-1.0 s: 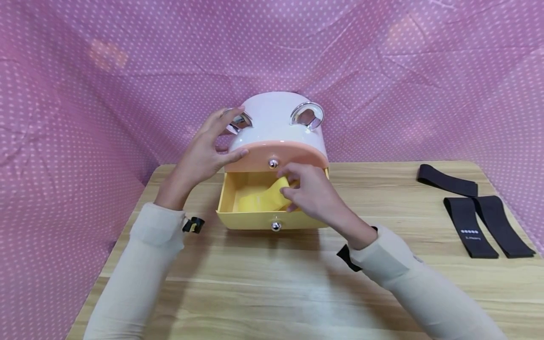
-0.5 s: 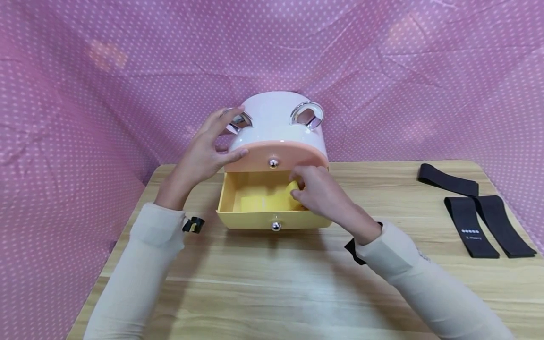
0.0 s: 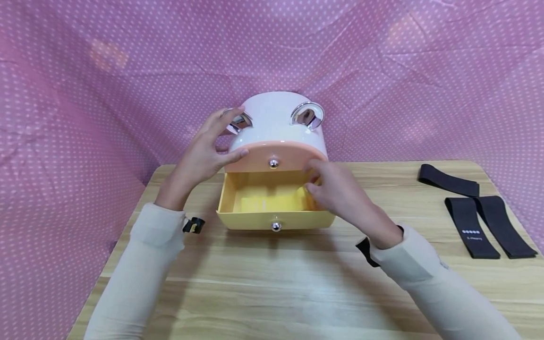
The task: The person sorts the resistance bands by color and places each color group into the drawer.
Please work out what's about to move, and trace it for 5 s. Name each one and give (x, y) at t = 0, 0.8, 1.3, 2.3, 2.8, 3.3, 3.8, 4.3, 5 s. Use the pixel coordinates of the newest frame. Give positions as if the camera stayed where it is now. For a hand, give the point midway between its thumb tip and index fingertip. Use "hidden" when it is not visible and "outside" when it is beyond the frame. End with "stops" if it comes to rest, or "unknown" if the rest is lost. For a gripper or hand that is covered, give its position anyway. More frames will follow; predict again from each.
yellow drawer: (275, 210) (275, 210) (275, 210) (276, 209) (276, 200) (276, 186) (274, 182) stops
right hand: (303, 181) (297, 202) (281, 227) (267, 230) (267, 215) (267, 193) (268, 186) (269, 186) (272, 203)

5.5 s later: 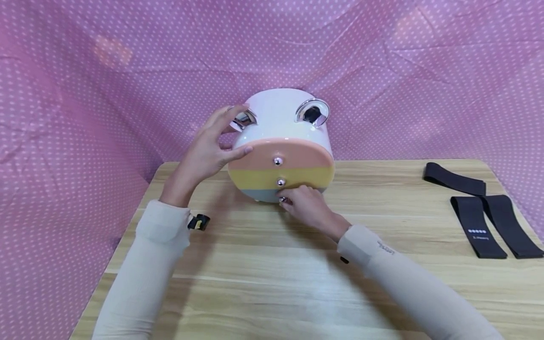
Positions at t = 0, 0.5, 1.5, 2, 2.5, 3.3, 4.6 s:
gray-green drawer: (277, 195) (278, 196) (282, 212) (281, 219) stops
right hand: (273, 201) (274, 201) (273, 239) (272, 251) (275, 253) (372, 210) (453, 197)

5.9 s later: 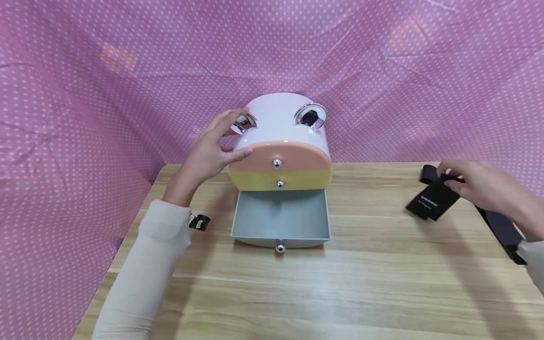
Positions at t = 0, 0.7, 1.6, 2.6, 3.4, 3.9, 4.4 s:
black resistance band: (434, 198) (390, 180) (257, 202) (252, 212) (277, 221) stops
right hand: (436, 180) (393, 165) (253, 187) (268, 203) (290, 212) (307, 206) (364, 189)

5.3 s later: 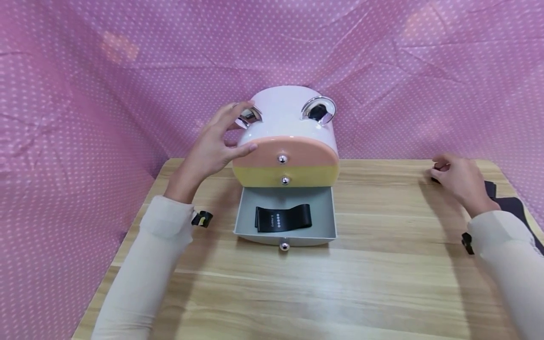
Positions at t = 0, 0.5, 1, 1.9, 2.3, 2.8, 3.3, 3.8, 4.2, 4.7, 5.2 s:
black resistance band: (461, 179) (458, 179) (456, 179) (441, 180) (427, 178) (410, 179) (383, 183) (325, 198) (291, 200) (270, 204) (282, 214)
right hand: (426, 165) (428, 166) (428, 169) (429, 170) (425, 167) (417, 164) (394, 169) (333, 184) (288, 190) (273, 193) (297, 201)

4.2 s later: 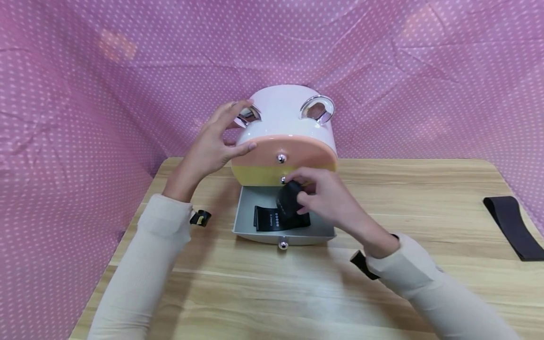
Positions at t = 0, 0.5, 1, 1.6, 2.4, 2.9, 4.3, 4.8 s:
black resistance band: (290, 199) (268, 203) (281, 214) (287, 216) stops
right hand: (287, 189) (272, 192) (295, 200) (305, 201) (347, 195) (386, 194) unknown

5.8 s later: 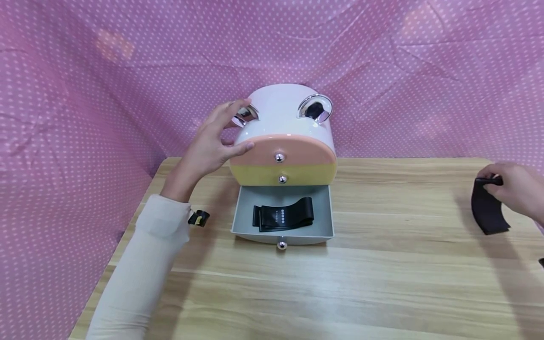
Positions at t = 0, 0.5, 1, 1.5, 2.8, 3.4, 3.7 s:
black resistance band: (488, 206) (455, 183) (417, 179) (362, 189) (264, 214) (275, 216) (277, 217)
right hand: (481, 181) (462, 164) (419, 161) (366, 171) (266, 197) (285, 202) (291, 201)

